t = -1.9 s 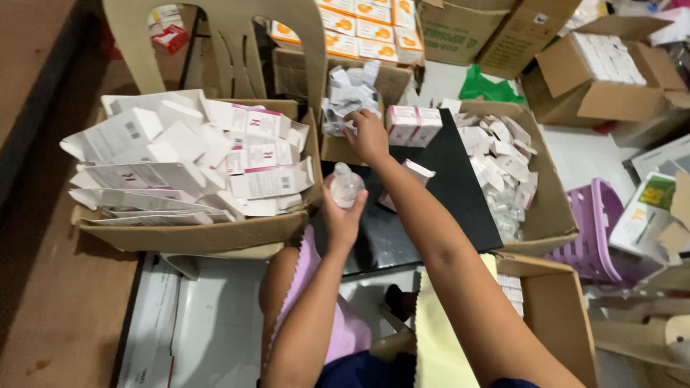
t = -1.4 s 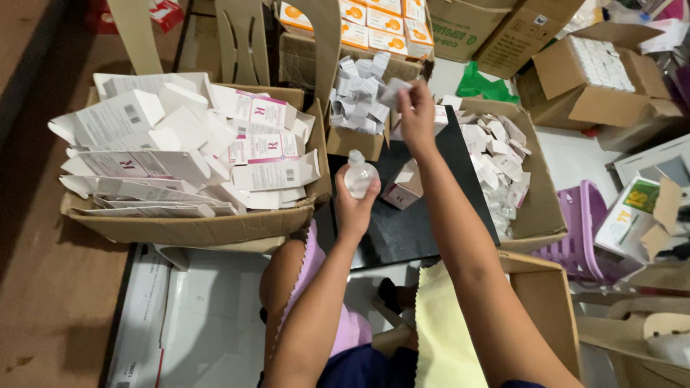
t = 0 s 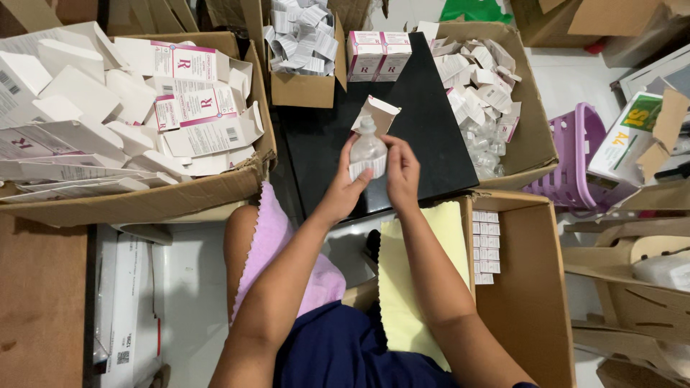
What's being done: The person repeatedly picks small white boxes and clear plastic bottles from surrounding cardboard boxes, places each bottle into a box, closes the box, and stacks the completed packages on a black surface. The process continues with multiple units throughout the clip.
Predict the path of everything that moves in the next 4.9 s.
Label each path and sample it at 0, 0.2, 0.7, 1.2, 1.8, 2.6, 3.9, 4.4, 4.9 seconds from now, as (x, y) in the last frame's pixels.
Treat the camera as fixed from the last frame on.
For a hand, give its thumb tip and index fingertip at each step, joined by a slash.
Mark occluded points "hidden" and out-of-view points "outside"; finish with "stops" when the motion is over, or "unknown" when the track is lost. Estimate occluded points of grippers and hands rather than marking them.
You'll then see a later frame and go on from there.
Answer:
clear plastic bottle: (368, 152) (369, 146) (371, 148) (376, 152) (373, 153) (372, 149) (398, 138) (366, 171) (365, 176)
folded white paper leaflet: (369, 167) (367, 166) (362, 164) (364, 163) (363, 165) (365, 156) (388, 143) hidden hidden
small white and pink carton: (375, 117) (375, 117) (375, 117) (375, 117) (375, 117) (375, 117) (370, 162) (365, 176) (366, 180)
left hand: (371, 169)/(356, 135) (365, 165)/(357, 134) (377, 171)/(357, 137) (381, 181)/(355, 138) (377, 181)/(355, 138) (365, 171)/(363, 144) (361, 188)/(359, 145) (351, 192)/(358, 143) (352, 195)/(359, 145)
right hand: (392, 146)/(385, 137) (376, 158)/(381, 132) (381, 163)/(384, 133) (378, 163)/(377, 133) (385, 169)/(380, 128) (369, 162)/(366, 146) (396, 150)/(399, 129) (368, 189)/(371, 153) (368, 196)/(368, 159)

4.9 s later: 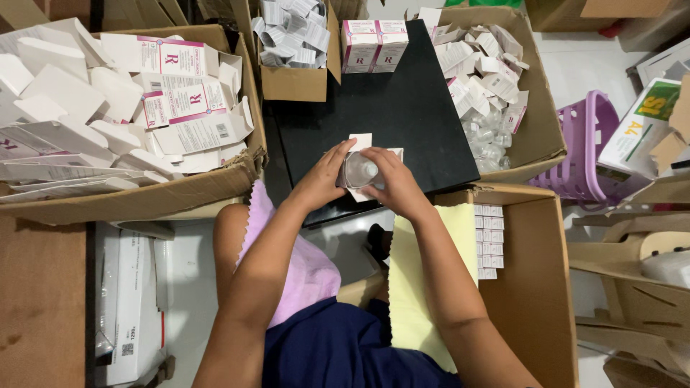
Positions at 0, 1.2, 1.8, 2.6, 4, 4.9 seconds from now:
small white and pink carton: (360, 175) (366, 169) (369, 167) (372, 166) (364, 164) (411, 110)
left hand: (348, 190)/(354, 138) (361, 193)/(354, 142) (364, 197)/(353, 144) (362, 190)/(353, 142) (370, 184)/(356, 149) (374, 176)/(353, 139)
right hand: (363, 190)/(363, 153) (362, 177)/(359, 163) (354, 180)/(356, 172) (357, 190)/(360, 180) (359, 172)/(366, 162) (419, 122)/(422, 88)

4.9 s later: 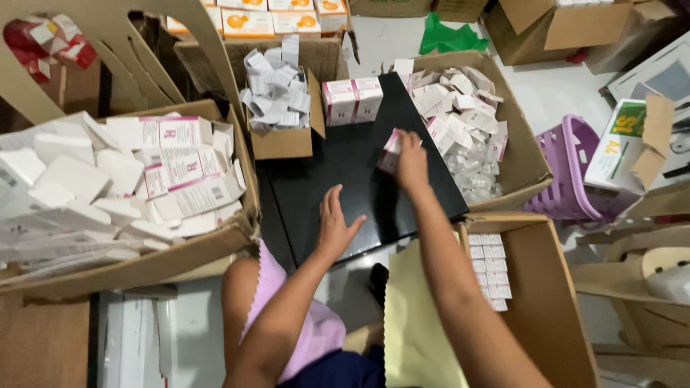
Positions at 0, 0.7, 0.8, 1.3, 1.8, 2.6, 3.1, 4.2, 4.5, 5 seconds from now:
small white and pink carton: (394, 152) (395, 96) stops
small white and pink carton: (192, 183) (192, 183) (192, 183) (200, 183) (200, 178) (346, 183) (346, 186) (342, 193) stops
left hand: (364, 218)/(340, 186) (369, 177)/(357, 151) (367, 175)/(354, 149) (211, 180)/(192, 172) (208, 184)/(173, 173) (351, 211)/(325, 174) (351, 207)/(318, 171) (350, 226)/(360, 202) stops
right hand: (402, 162)/(400, 131) (404, 104)/(391, 80) (402, 101)/(389, 77) (245, 181)/(232, 170) (214, 179)/(214, 160) (409, 173)/(396, 162) (378, 185)/(368, 176) (380, 181)/(378, 174) stops

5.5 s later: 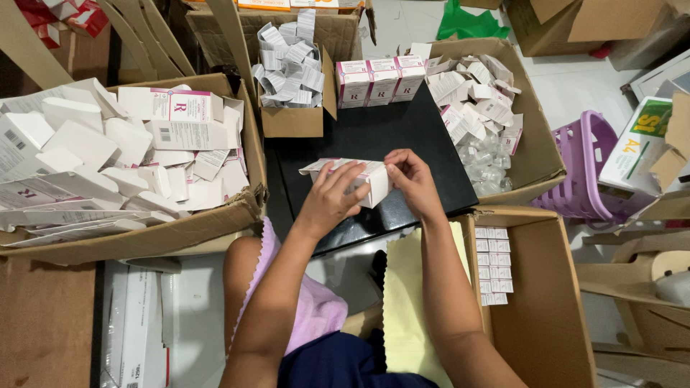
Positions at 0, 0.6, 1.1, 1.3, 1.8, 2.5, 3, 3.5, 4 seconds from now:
small white and pink carton: (351, 179) (394, 138) (365, 164) (367, 168) (367, 161) (386, 156) (495, 114) (526, 82) (516, 80)
left hand: (359, 209)/(367, 185) (378, 192)/(338, 169) (361, 188)/(336, 155) (361, 194)/(341, 163) (356, 189)/(350, 166) (366, 179)/(333, 154) (436, 155)/(412, 127) (452, 153)/(435, 119) (450, 153)/(429, 119)
right hand: (388, 167)/(387, 165) (420, 149)/(392, 141) (371, 170)/(373, 159) (368, 171)/(374, 167) (378, 176)/(379, 165) (370, 185)/(371, 164) (491, 128)/(504, 118) (469, 195)/(466, 190) (471, 183)/(468, 181)

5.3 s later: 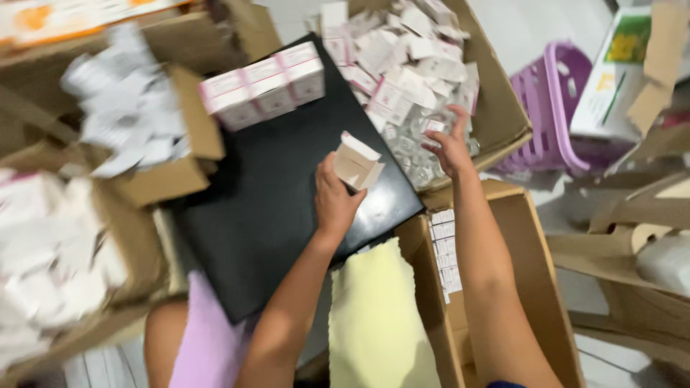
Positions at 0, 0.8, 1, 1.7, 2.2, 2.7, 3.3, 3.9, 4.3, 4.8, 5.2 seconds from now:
small white and pink carton: (356, 164) (134, 303) stops
clear plastic bottle: (440, 127) (204, 232) (192, 217) (205, 229) (226, 238) (240, 240) (250, 229) (241, 224) (262, 221) (263, 224) (261, 227)
folded white paper leaflet: hidden hidden hidden (245, 220) (246, 252) (257, 256) (257, 256) (239, 255) (243, 241) (250, 222) (263, 218)
left hand: (365, 189)/(331, 154) (208, 258)/(184, 214) (182, 222)/(178, 201) (180, 252)/(191, 205) (259, 259)/(211, 220) (272, 257)/(208, 230) (263, 259)/(205, 220) (248, 250)/(204, 229) (257, 243)/(232, 227) (272, 254)/(221, 266) (267, 258)/(213, 227)
right hand: (430, 136)/(448, 109) (213, 231)/(199, 208) (185, 181)/(177, 163) (246, 201)/(252, 175) (256, 240)/(245, 218) (270, 225)/(252, 210) (279, 219)/(263, 206) (254, 239)/(253, 211) (254, 240)/(258, 214) (272, 223)/(267, 210) (285, 223)/(259, 206)

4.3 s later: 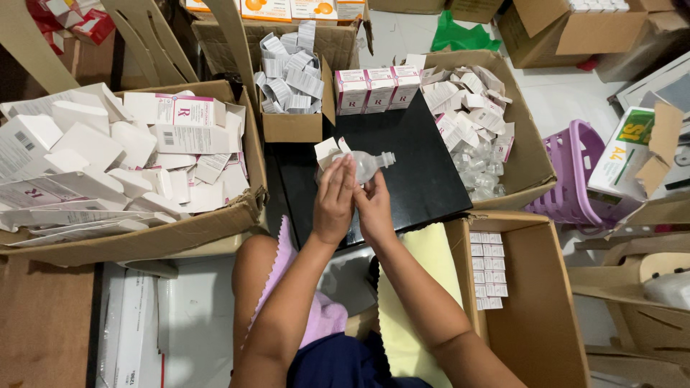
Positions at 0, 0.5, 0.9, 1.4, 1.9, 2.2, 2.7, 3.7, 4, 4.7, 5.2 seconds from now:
small white and pink carton: (330, 154) (330, 154) (330, 154) (330, 154) (330, 154) (330, 154) (339, 180) (351, 187) (356, 189) (345, 179) (343, 177)
clear plastic bottle: (364, 166) (365, 168) (366, 168) (371, 169) (372, 169) (376, 161) (354, 161) (353, 185) (355, 188) (342, 184) hidden
folded white paper leaflet: (345, 179) (356, 165) (370, 161) (371, 166) (365, 173) (366, 165) (343, 164) hidden hidden hidden hidden
left hand: (353, 184)/(352, 159) (365, 194)/(353, 174) (365, 192)/(340, 155) (370, 200)/(345, 157) (366, 199)/(356, 166) (362, 200)/(328, 152) (339, 194)/(337, 160) (341, 205)/(340, 164) (341, 206)/(348, 169) (342, 204)/(330, 170) (347, 205)/(333, 170)
right hand: (352, 181)/(356, 165) (365, 174)/(358, 168) (384, 168)/(360, 158) (387, 175)/(366, 153) (385, 167)/(367, 151) (379, 168)/(374, 146) (347, 177)/(357, 144) (350, 203)/(351, 171) (348, 198)/(360, 173) (355, 185)/(347, 175) (350, 178)/(339, 170)

